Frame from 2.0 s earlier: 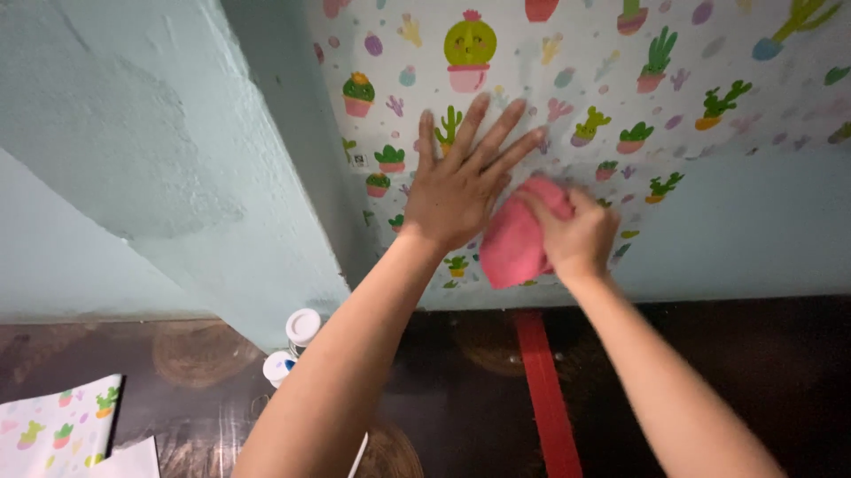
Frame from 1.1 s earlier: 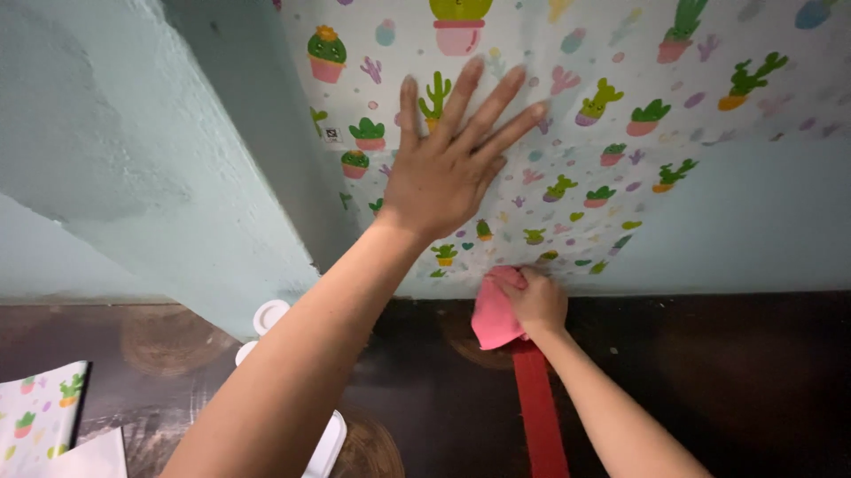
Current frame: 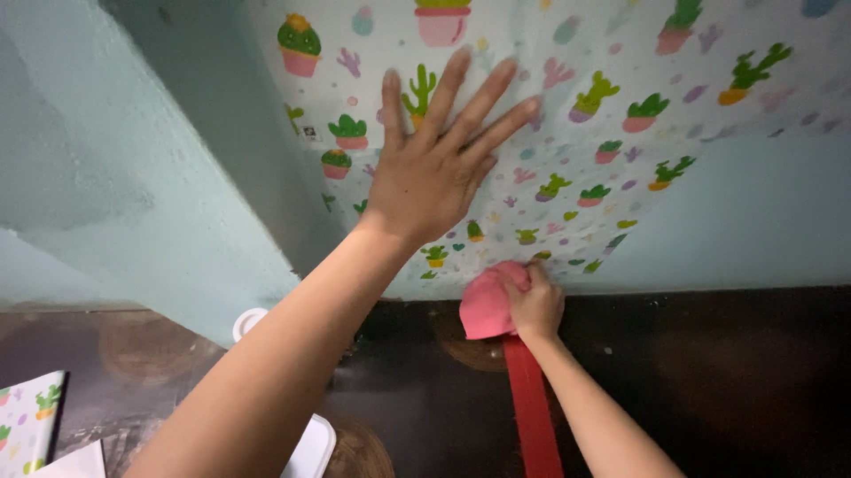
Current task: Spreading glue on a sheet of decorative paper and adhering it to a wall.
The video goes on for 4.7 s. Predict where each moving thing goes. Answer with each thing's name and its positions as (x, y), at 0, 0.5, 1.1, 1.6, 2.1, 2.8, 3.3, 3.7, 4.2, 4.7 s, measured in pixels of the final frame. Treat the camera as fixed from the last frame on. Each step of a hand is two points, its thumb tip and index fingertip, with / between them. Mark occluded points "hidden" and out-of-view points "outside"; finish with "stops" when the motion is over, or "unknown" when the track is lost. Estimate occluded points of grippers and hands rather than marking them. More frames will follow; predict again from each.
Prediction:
pink cloth: (492, 301) (549, 224) (514, 280) (530, 305) (553, 250) (562, 260) (548, 271) (540, 315) (584, 228) (550, 317)
right hand: (510, 280)/(522, 279) (577, 186)/(592, 199) (535, 258)/(544, 253) (544, 284)/(552, 275) (566, 212)/(584, 209) (594, 236)/(597, 235) (562, 237)/(573, 235) (539, 281)/(554, 298) (604, 180)/(622, 214) (555, 279)/(568, 288)

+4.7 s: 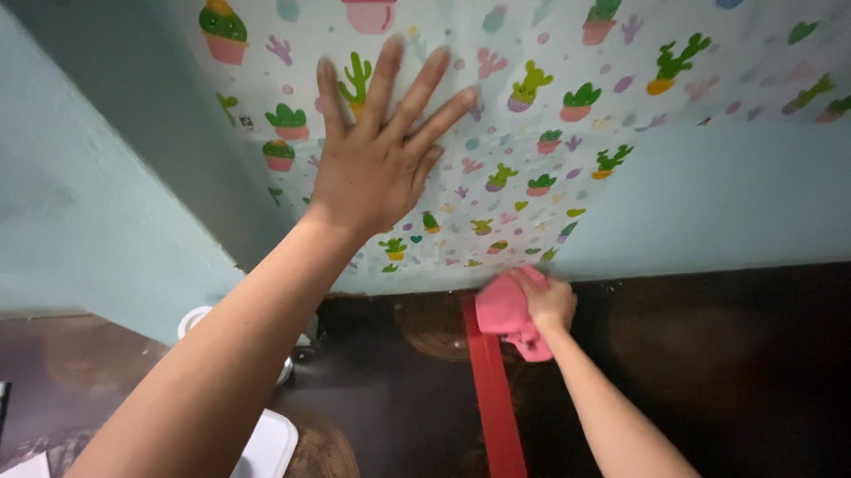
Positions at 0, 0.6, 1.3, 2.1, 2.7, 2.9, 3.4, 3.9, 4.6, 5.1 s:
pink cloth: (509, 309) (541, 233) (521, 316) (547, 247) (523, 317) (569, 243) (566, 237) (531, 306) (553, 225) (527, 315)
right hand: (512, 272)/(526, 280) (561, 187)/(566, 198) (528, 282)/(533, 293) (568, 208)/(572, 211) (530, 284)/(536, 285) (597, 209)/(602, 212) (595, 197)/(591, 209) (544, 272)/(549, 297) (576, 179)/(585, 201) (533, 281)/(547, 301)

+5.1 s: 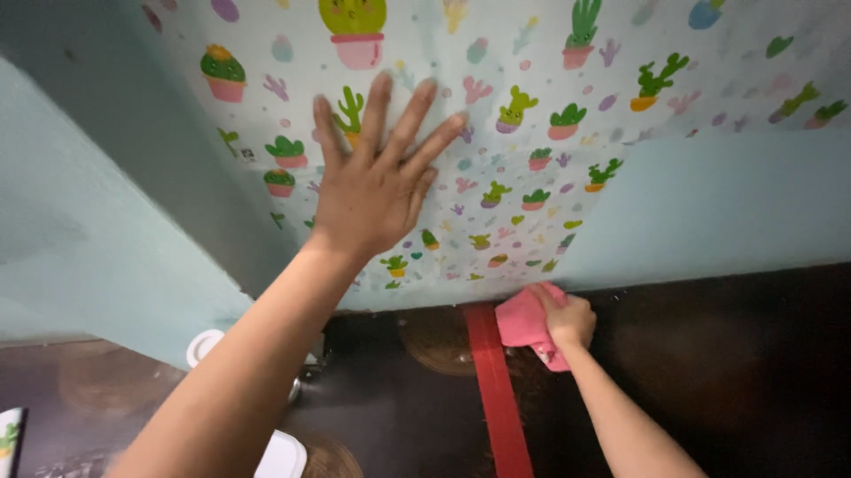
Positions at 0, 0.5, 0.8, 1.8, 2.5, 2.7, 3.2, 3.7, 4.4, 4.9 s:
pink cloth: (529, 321) (517, 228) (504, 246) (585, 177) (561, 203) (572, 174) (544, 186) (472, 290) (480, 149) (488, 241)
left hand: (435, 160)/(460, 110) (437, 166)/(461, 116) (437, 159)/(462, 111) (541, 192)/(564, 134) (554, 207)/(567, 202) (582, 154)/(618, 125) (566, 185)/(598, 156) (489, 308)/(511, 299) (517, 152)/(538, 123) (499, 253)/(530, 232)
right hand: (534, 288)/(549, 307) (537, 180)/(549, 179) (522, 204)/(532, 208) (689, 120)/(743, 58) (648, 32)/outside (641, 31)/outside (649, 32)/outside (648, 37)/outside (645, 31)/outside (653, 39)/outside

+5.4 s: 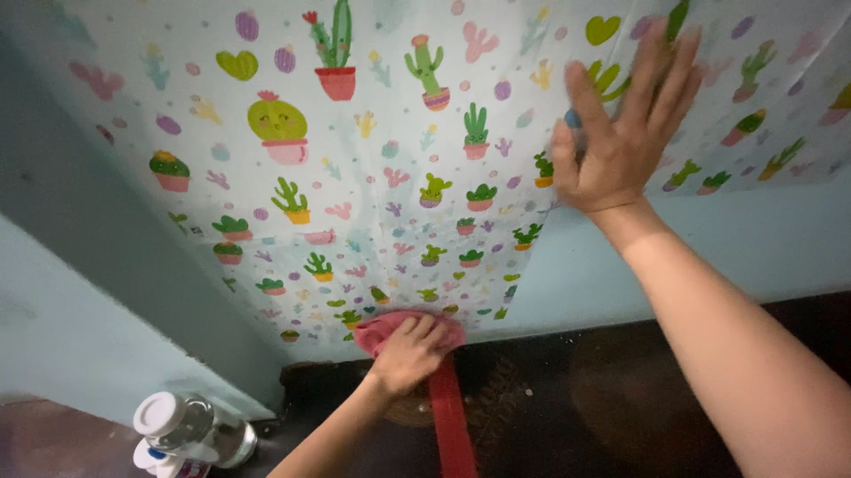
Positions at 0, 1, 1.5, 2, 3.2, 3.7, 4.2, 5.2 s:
pink cloth: (406, 329) (400, 287) (392, 324) (432, 261) (411, 348) (348, 179) (406, 306) (477, 193)
left hand: (434, 354)/(439, 346) (414, 303)/(447, 277) (404, 344)/(427, 326) (423, 284)/(443, 250) (427, 366)/(449, 350) (353, 202)/(351, 151) (413, 305)/(458, 302) (483, 201)/(530, 182)
right hand: (553, 115)/(565, 66) (554, 113)/(562, 68) (554, 115)/(564, 65) (552, 110)/(562, 59) (553, 114)/(561, 72) (556, 111)/(565, 60) (562, 107)/(572, 49) (551, 108)/(559, 56)

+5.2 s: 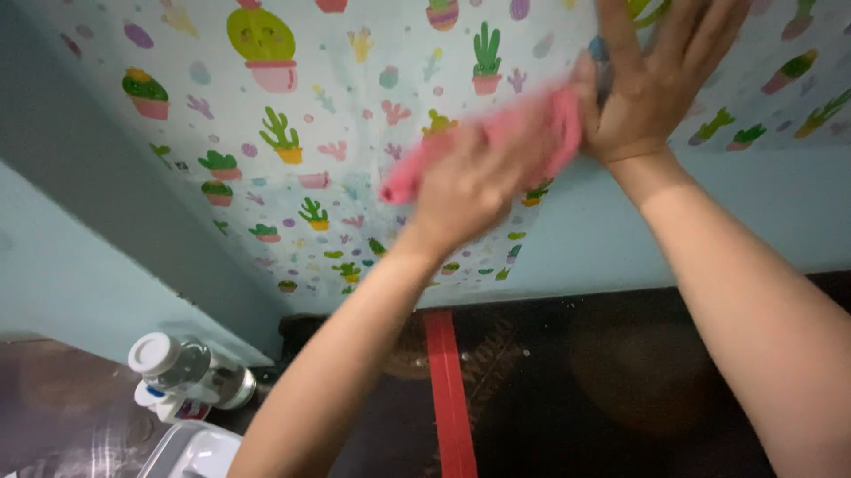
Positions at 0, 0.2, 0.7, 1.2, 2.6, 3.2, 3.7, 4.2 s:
pink cloth: (489, 142) (481, 225) (428, 302) (390, 78) (462, 80) (460, 263) (503, 226) (500, 243)
left hand: (496, 153)/(549, 130) (499, 236)/(529, 220) (435, 318)/(443, 313) (398, 110)/(406, 30) (476, 100)/(512, 39) (467, 272)/(515, 267) (485, 225)/(497, 204) (493, 253)/(537, 234)
right hand: (578, 49)/outside (584, 50)/outside (584, 52)/outside (583, 48)/outside (590, 53)/outside (606, 166)/(643, 134) (595, 168)/(631, 132) (567, 212)/(587, 165)

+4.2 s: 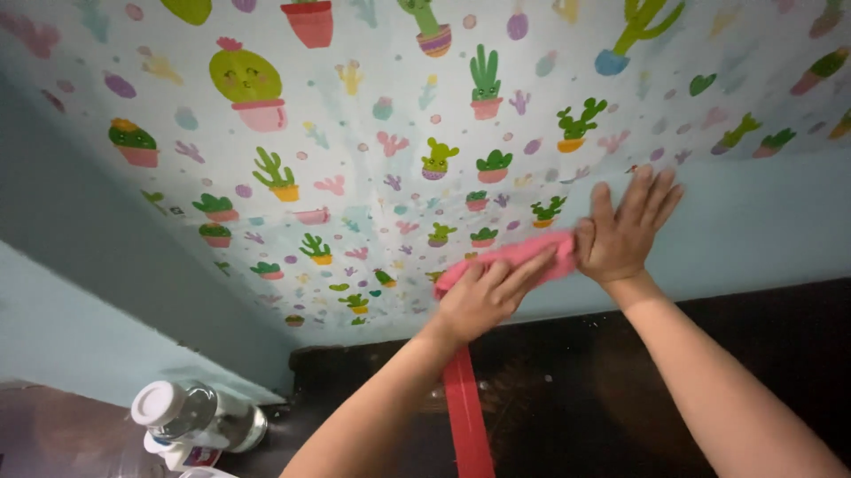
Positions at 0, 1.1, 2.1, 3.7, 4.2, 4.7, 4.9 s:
pink cloth: (508, 262) (512, 207) (525, 197) (673, 281) (654, 253) (388, 401) (516, 183)
left hand: (502, 272)/(546, 250) (405, 328)/(438, 313) (368, 361)/(390, 355) (340, 365)/(365, 360) (338, 368)/(365, 365) (347, 382)/(371, 384) (344, 388)/(371, 385)
right hand: (576, 224)/(594, 176) (497, 202)/(518, 156) (526, 192)/(550, 164) (649, 271)/(664, 270) (669, 265)/(716, 250) (398, 386)/(380, 380) (528, 215)/(522, 146)

